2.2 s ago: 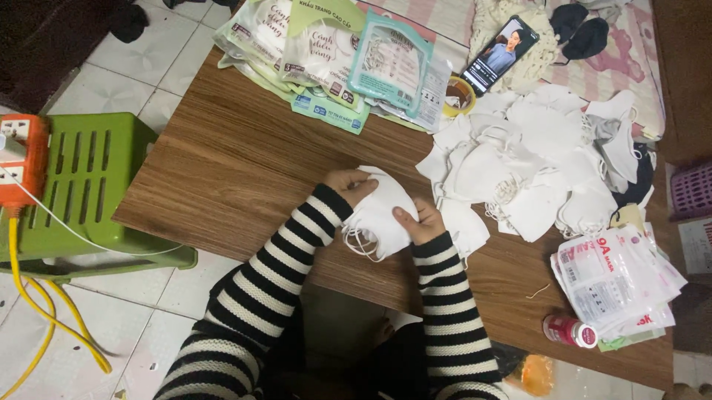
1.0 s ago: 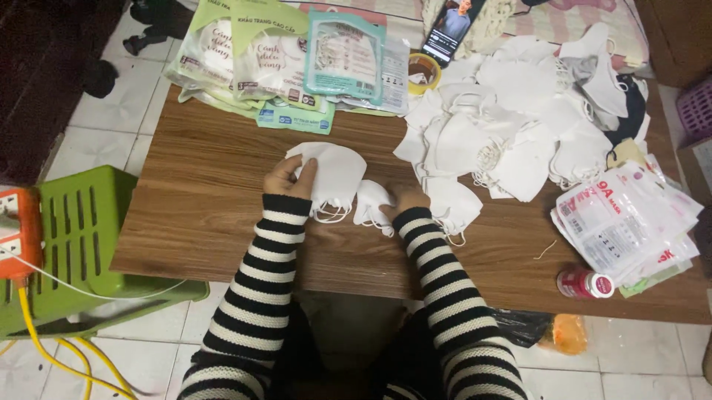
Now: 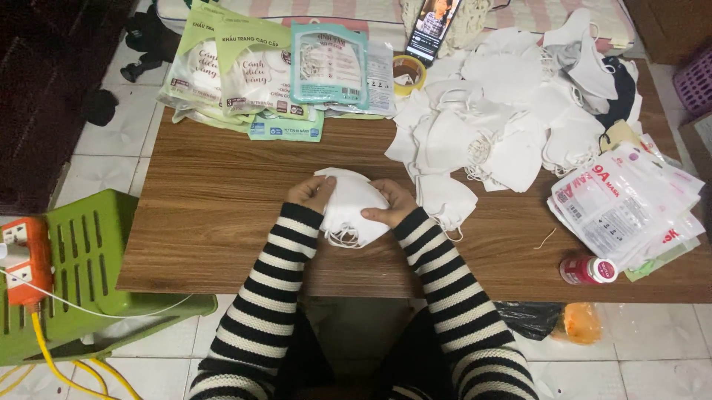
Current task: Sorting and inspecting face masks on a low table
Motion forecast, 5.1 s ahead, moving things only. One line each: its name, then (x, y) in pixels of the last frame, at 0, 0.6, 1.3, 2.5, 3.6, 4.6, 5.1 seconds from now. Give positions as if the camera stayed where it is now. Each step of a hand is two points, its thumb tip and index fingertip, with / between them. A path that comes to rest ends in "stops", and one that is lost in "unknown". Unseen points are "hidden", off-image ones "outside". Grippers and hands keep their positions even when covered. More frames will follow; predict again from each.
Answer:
stack of white face masks: (352, 207) (355, 206) (360, 211) (348, 214) (344, 209) (365, 224) (370, 221)
white face mask: (447, 201) (431, 199) (433, 199) (395, 203) hidden hidden hidden
white face mask: hidden hidden hidden hidden (405, 206) (387, 222) hidden
left hand: (330, 181)/(331, 178) (333, 186)/(330, 180) (338, 191)/(337, 188) (335, 191)/(347, 188) (324, 184)/(324, 181) (351, 192)/(358, 191) (352, 193)/(353, 190)
right hand: (360, 212)/(366, 185) (434, 190)/(437, 174) (431, 214)/(452, 176) (403, 190)/(408, 183) (408, 208)/(423, 191) (388, 205)/(394, 203) (393, 202)/(396, 194)

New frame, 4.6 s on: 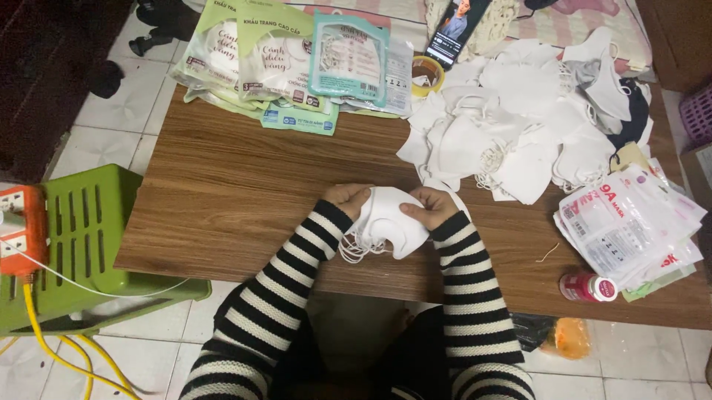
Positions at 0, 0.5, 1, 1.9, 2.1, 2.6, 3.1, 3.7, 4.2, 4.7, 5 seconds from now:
stack of white face masks: (376, 222) (381, 220) (364, 207) (367, 221) (379, 222) (372, 213) (346, 207) (325, 208) (334, 212) (343, 218) (344, 220)
white face mask: (457, 204) (457, 204) (435, 208) (398, 216) hidden hidden hidden hidden hidden hidden hidden
left hand: (365, 190)/(371, 189) (367, 191)/(368, 187) (336, 173)/(342, 168) (359, 188)/(362, 182) (361, 190)/(364, 183) (356, 181)/(357, 175) (314, 168)/(318, 160) (295, 165)/(300, 158) (305, 168)/(309, 162) (321, 178)/(322, 172) (325, 180)/(326, 174)
right hand: (401, 205)/(406, 204) (405, 202)/(408, 195) (446, 208)/(457, 194) (407, 200)/(415, 192) (398, 206)/(403, 201) (413, 187)/(415, 182) (426, 176)/(456, 154) (473, 159)/(481, 150) (432, 201)/(447, 189) (426, 199)/(436, 193) (431, 188)/(434, 187)

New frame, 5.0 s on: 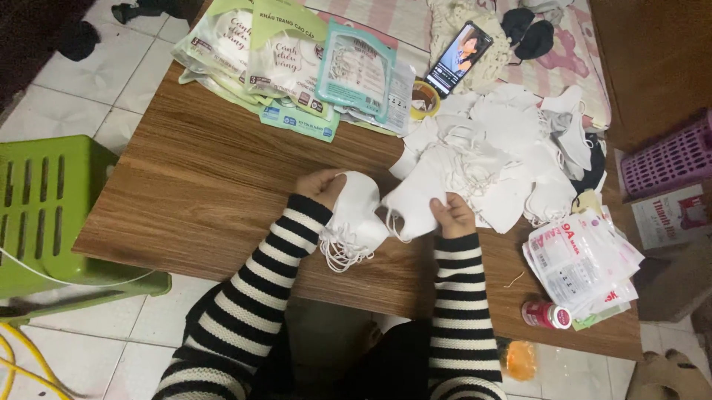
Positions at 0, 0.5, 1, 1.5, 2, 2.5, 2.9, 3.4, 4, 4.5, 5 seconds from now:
stack of white face masks: (354, 217) (369, 222) (367, 225) (359, 216) (357, 216) (358, 224) (370, 226) (376, 224) (373, 217) stops
white face mask: hidden (426, 198) (426, 198) (417, 204) (418, 201) (384, 222) hidden hidden hidden hidden hidden
left hand: (342, 176)/(342, 171) (357, 189)/(360, 182) (359, 193)/(362, 185) (344, 178)/(345, 171) (343, 178)/(344, 171) (357, 191)/(360, 181) (365, 195)/(367, 185) (375, 203)/(377, 180) (359, 195)/(371, 192) (360, 191)/(370, 191) (354, 194)/(365, 188)
right hand: (436, 198)/(437, 198) (396, 208)/(398, 208) (390, 214)/(395, 214) (416, 213)/(439, 197) (435, 198)/(440, 195) (396, 206)/(399, 204) (386, 209)/(391, 206) (385, 212)/(392, 203) (477, 209)/(485, 204) (502, 201)/(530, 187) (498, 202)/(540, 183)

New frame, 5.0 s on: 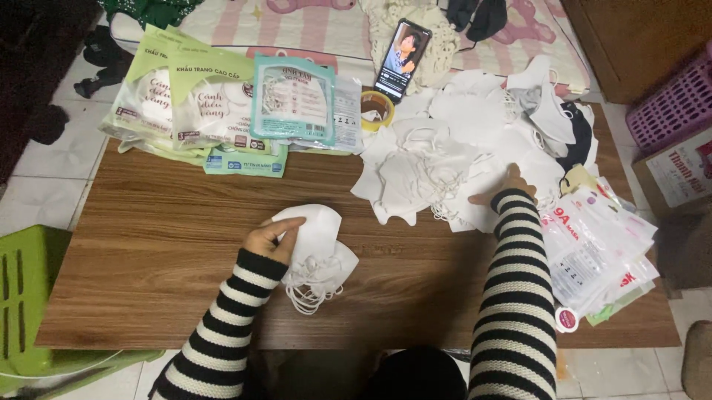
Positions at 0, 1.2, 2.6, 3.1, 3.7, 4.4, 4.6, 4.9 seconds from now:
stack of white face masks: (317, 250) (302, 246) (309, 244) stops
white face mask: hidden (408, 226) (408, 226) (408, 226) (392, 224) stops
large white face mask: (489, 187) (461, 184) (450, 191) (490, 156) stops
left hand: (294, 230)/(304, 222) (283, 222)/(291, 216) (283, 225)/(291, 217) (283, 226)/(291, 219) (284, 226)/(294, 221) stops
right hand: (471, 197)/(514, 167) (449, 210)/(461, 202) (439, 222)/(452, 217) (468, 196)/(463, 195) (405, 220)/(422, 206) stops

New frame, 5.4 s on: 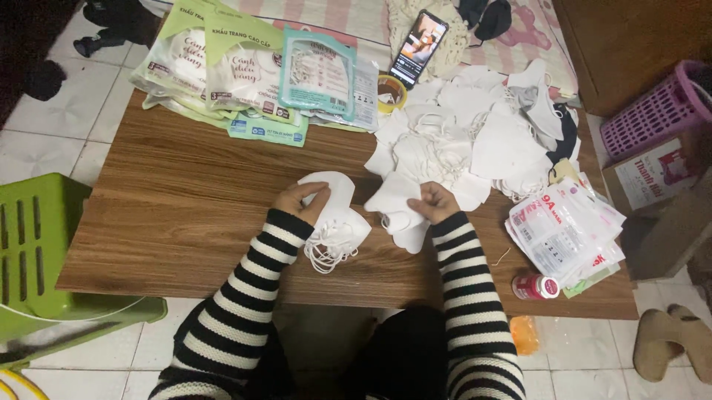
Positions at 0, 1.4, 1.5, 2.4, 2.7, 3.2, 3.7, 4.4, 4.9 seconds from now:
large white face mask: (501, 150) (460, 151) (484, 131) (483, 138) stops
white face mask: (411, 234) (411, 234) (411, 234) (464, 98) (449, 103) (449, 103) hidden hidden hidden
white face mask: hidden hidden hidden (460, 188) (459, 189) (452, 200) (449, 210) (420, 219) (403, 216)
left hand: (327, 194)/(326, 185) (316, 188)/(317, 189) (313, 185)/(315, 185) stops
right hand: (406, 201)/(413, 190) (482, 166)/(502, 167) (495, 162)/(508, 165) (473, 180)/(488, 182) (467, 191)/(483, 189) (452, 217)/(461, 218) (449, 233)/(458, 232) (433, 194)/(437, 182) (409, 214)/(428, 199)

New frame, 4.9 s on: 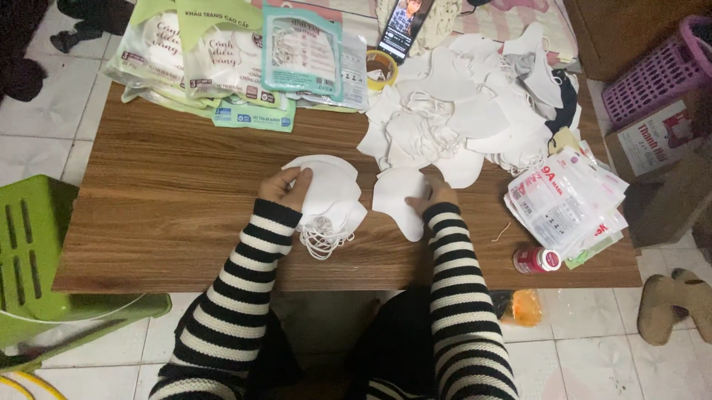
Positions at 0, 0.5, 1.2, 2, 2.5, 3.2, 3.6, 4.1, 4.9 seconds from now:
stack of white face masks: (330, 200) (330, 200) (330, 201) (336, 205) (328, 208) (337, 209) (344, 211) (335, 215) (338, 213)
white face mask: hidden hidden hidden (400, 191) (368, 197) hidden hidden hidden hidden
white face mask: hidden hidden hidden hidden (412, 189) (412, 189) (402, 192) (398, 195) (354, 208)
left hand: (303, 170)/(308, 171) (300, 172)/(306, 172) (301, 174)/(304, 171) (314, 176)/(318, 179) (322, 181)/(323, 181) (327, 184)/(328, 186) (322, 181)/(325, 184) (324, 185)/(319, 182) (328, 180)/(328, 182)
right hand: (407, 198)/(426, 181) (417, 195)/(425, 193) (399, 199)/(418, 169) (408, 190)/(419, 180) (369, 199)/(378, 193) (350, 202)/(359, 193) (404, 200)/(420, 180) (401, 200)/(414, 193) (356, 207)/(364, 192)

